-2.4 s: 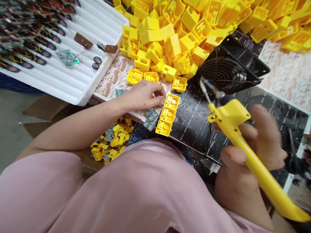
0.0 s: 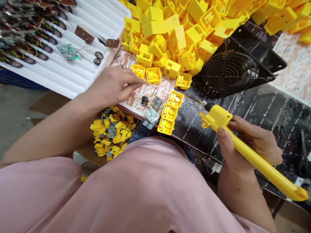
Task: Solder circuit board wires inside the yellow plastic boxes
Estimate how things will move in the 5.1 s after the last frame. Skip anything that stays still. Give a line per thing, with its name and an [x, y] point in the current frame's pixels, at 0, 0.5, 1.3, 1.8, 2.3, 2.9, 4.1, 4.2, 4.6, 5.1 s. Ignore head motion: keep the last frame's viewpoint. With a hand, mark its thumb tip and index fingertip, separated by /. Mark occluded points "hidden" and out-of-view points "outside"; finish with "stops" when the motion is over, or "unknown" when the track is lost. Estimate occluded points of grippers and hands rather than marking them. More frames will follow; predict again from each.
yellow soldering gun: [225, 128] [216, 127] [222, 126] [228, 108] [204, 78] [216, 84] [201, 90] [204, 87] [195, 73] [266, 114]
yellow plastic box: [184, 80] [184, 80] [184, 80] [184, 80] [184, 81] [180, 87] stops
left hand: [143, 83]/[146, 84] [168, 92]/[168, 93] [170, 90]/[171, 93] [171, 90]/[173, 94] unknown
right hand: [212, 128]/[235, 118] [204, 127]/[219, 114] [205, 122]/[218, 112] [201, 121]/[207, 104] [191, 94]/[185, 89] [192, 101]/[189, 95] [184, 105]/[180, 98] [186, 102]/[183, 95] [186, 90]/[179, 83] [242, 123]/[297, 79]

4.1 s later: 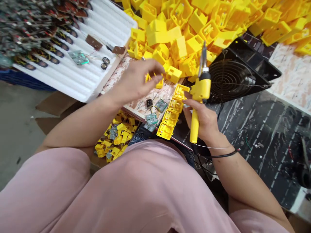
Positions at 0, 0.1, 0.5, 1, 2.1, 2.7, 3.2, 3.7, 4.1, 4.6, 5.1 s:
yellow soldering gun: [200, 95] [203, 92] [195, 79] [259, 119] [209, 119] [211, 120] [208, 120] [210, 120] [212, 120] [219, 118] [211, 114]
left hand: [163, 76]/[163, 76] [151, 63]/[151, 65] [146, 87]/[145, 87] [166, 91]/[166, 93] [172, 92]/[168, 92] [172, 93]/[169, 93] [171, 93]/[168, 93] [171, 93]/[169, 93] [170, 92]/[169, 93] [172, 88]/[172, 89] [178, 84]/[176, 89]
right hand: [184, 108]/[181, 102] [186, 106]/[183, 100] [186, 94]/[180, 88] [237, 127]/[286, 88] [197, 119]/[207, 123] [201, 120]/[209, 122] [196, 122]/[205, 126] [198, 123]/[207, 126] [200, 122]/[207, 122] [206, 118]/[218, 114] [201, 113]/[211, 116]

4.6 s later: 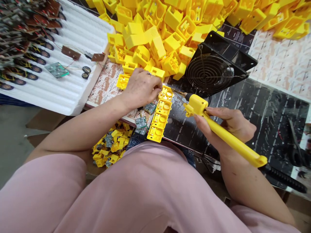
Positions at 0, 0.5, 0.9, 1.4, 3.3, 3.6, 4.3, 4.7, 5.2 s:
yellow soldering gun: [204, 114] [196, 111] [191, 109] [208, 113] hidden hidden [233, 136] [181, 109] [191, 102]
yellow plastic box: [123, 82] [123, 82] [123, 82] [123, 82] [123, 82] [123, 82] [139, 107] [147, 120] [162, 119]
yellow plastic box: hidden hidden hidden hidden [141, 84] [141, 84] [163, 116] [161, 118] [172, 109]
yellow plastic box: [157, 73] [157, 73] [157, 73] [157, 73] [157, 73] [157, 73] [154, 96] [151, 100] [151, 100]
green circuit board with wires: [141, 122] [141, 122] [141, 122] [141, 122] [69, 160] hidden hidden hidden hidden
left hand: [158, 88]/[159, 90] [163, 84]/[163, 89] [161, 85]/[162, 89] [162, 85]/[161, 89] [81, 163]/[89, 146] [104, 158]/[108, 147] [161, 123]/[162, 103] [142, 124]/[148, 110] [159, 125]/[158, 115]
right hand: [192, 115]/[202, 110] [187, 111]/[197, 113] [182, 112]/[193, 112] [198, 113]/[210, 106] unknown

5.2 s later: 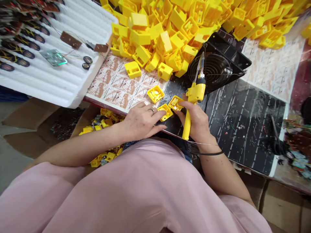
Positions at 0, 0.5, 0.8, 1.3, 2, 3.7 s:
yellow soldering gun: [194, 97] [197, 102] [207, 98] [189, 85] [199, 112] [230, 130]
yellow plastic box: [165, 113] [163, 116] [166, 121] [170, 123] stops
yellow plastic box: [176, 104] [178, 108] [185, 104] [174, 95] [175, 98] [175, 98]
yellow plastic box: [155, 95] [160, 104] [164, 107] [172, 110] stops
yellow plastic box: [164, 72] [164, 72] [164, 72] [167, 71] [175, 83] [178, 84]
left hand: [163, 119]/[161, 109] [155, 102]/[160, 95] [166, 129]/[169, 102] [161, 76]/[164, 64] [169, 84]/[172, 82] [155, 94]/[153, 96]
right hand: [176, 111]/[177, 105] [178, 115]/[179, 108] [184, 112]/[187, 103] [176, 102]/[173, 96] [171, 134]/[180, 117] [216, 147]/[242, 114]

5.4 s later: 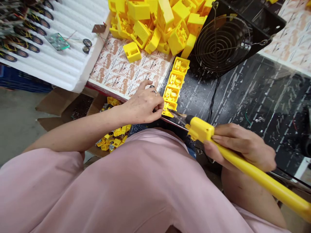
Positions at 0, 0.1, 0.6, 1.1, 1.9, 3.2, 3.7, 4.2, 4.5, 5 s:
yellow soldering gun: hidden [221, 137] [216, 134] [218, 134] [219, 132] hidden hidden [240, 115] [240, 117] [204, 119]
green circuit board with wires: [47, 31] [47, 31] [47, 31] [151, 106] hidden hidden [148, 104] stops
circuit board with wired brown plate: [58, 42] [58, 42] [58, 42] [58, 42] [58, 42] [58, 42] [58, 42] outside hidden hidden
left hand: [159, 107]/[158, 111] [159, 107]/[158, 111] [157, 109]/[162, 90] [154, 105]/[154, 109] [161, 99]/[159, 103] [161, 100]/[159, 103] [125, 62]/[133, 65] [154, 82]/[150, 77] [158, 86]/[159, 88] [165, 86]/[164, 88]

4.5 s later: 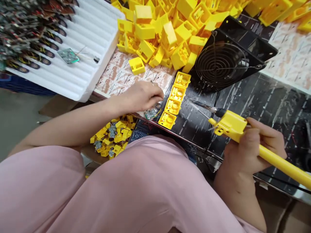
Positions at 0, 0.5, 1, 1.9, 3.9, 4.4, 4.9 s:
yellow soldering gun: [239, 134] [205, 133] [204, 135] [218, 136] hidden hidden [226, 125]
left hand: [160, 98]/[161, 99] [168, 98]/[166, 99] [166, 98]/[165, 101] [168, 97]/[168, 98] [164, 106]/[164, 109] [158, 89]/[162, 93] [80, 33]/[83, 47]
right hand: [246, 129]/[253, 122] [196, 131]/[205, 135] [195, 135]/[203, 137] [209, 132]/[216, 134] unknown

